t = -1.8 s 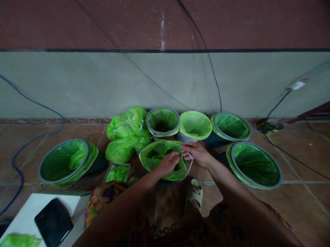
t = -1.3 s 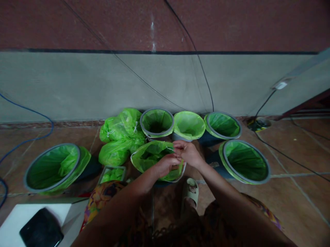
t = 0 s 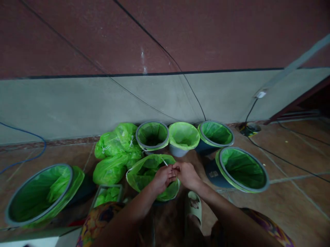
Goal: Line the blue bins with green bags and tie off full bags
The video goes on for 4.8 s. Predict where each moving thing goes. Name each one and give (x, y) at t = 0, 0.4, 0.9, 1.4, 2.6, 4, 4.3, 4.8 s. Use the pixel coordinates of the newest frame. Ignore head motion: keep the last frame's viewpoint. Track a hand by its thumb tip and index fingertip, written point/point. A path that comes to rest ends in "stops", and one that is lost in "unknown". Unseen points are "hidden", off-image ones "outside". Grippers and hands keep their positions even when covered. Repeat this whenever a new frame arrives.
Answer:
left hand: (174, 165)/(176, 169) (176, 173)/(177, 167) (178, 177)/(178, 168) (178, 180)/(177, 170) unknown
right hand: (175, 171)/(171, 171) (178, 172)/(176, 174) (173, 175)/(175, 176) (171, 178)/(172, 177) (182, 165)/(181, 168) (171, 174)/(169, 173) (171, 162)/(166, 151) (158, 163)/(156, 153)

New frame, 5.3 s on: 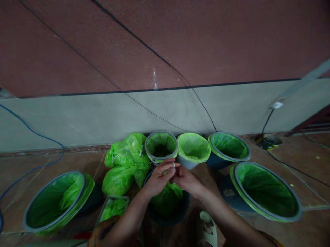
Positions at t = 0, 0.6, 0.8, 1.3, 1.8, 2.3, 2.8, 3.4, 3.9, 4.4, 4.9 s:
filled green drawstring bag: (167, 198) (173, 197) (172, 199) (176, 200) (172, 198) stops
left hand: (176, 170)/(181, 166) (176, 178)/(180, 179) (173, 174)/(175, 181) (185, 193)/(189, 195) (176, 175)/(173, 186) (171, 181)/(177, 177) (169, 177)/(177, 171) (171, 175)/(175, 176) (167, 170)/(166, 177) (181, 183)/(179, 180) (175, 175)/(172, 176)
right hand: (168, 179)/(166, 176) (179, 162)/(177, 167) (184, 160)/(181, 159) (183, 166)/(177, 161) (179, 181)/(176, 177) (180, 177)/(177, 181) (172, 176)/(169, 176) (177, 171)/(175, 173) (179, 168)/(182, 176) (175, 175)/(180, 183) (176, 176)/(177, 180)

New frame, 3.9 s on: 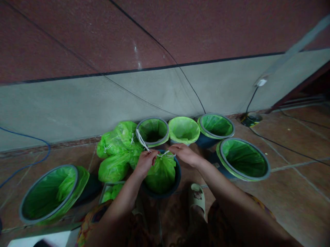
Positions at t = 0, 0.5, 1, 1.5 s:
left hand: (157, 152)/(156, 158) (170, 161)/(168, 159) (165, 155)/(162, 156) (161, 157)/(161, 156)
right hand: (168, 148)/(171, 155) (163, 154)/(168, 161) (166, 156)/(167, 160) (166, 157)/(166, 160)

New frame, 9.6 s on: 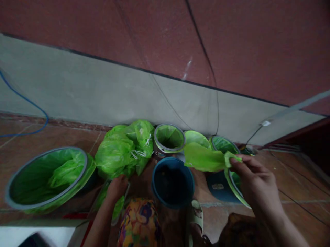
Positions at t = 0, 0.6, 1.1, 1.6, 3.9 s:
empty green bag: (207, 158) (289, 207) outside (275, 200) (239, 174)
left hand: (130, 173)/(130, 173) (221, 181)/(221, 166) (238, 196)/(247, 172) (206, 184)/(214, 164) (162, 178)/(162, 171)
right hand: (232, 158)/(233, 157) outside outside/(311, 206) outside/(317, 190) (275, 232)/(264, 228)

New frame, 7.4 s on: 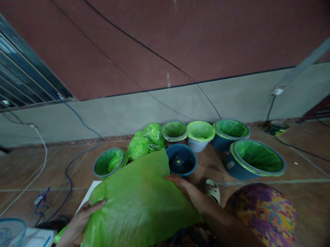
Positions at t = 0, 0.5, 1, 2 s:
empty green bag: (140, 202) (154, 182) (171, 149) (175, 140)
left hand: (111, 206)/(110, 199) (118, 181)/(117, 175) (131, 151)/(124, 138) (122, 143)/(120, 144)
right hand: (173, 180)/(166, 178) (189, 148)/(188, 140) (213, 133)/(210, 121) (234, 127)/(231, 127)

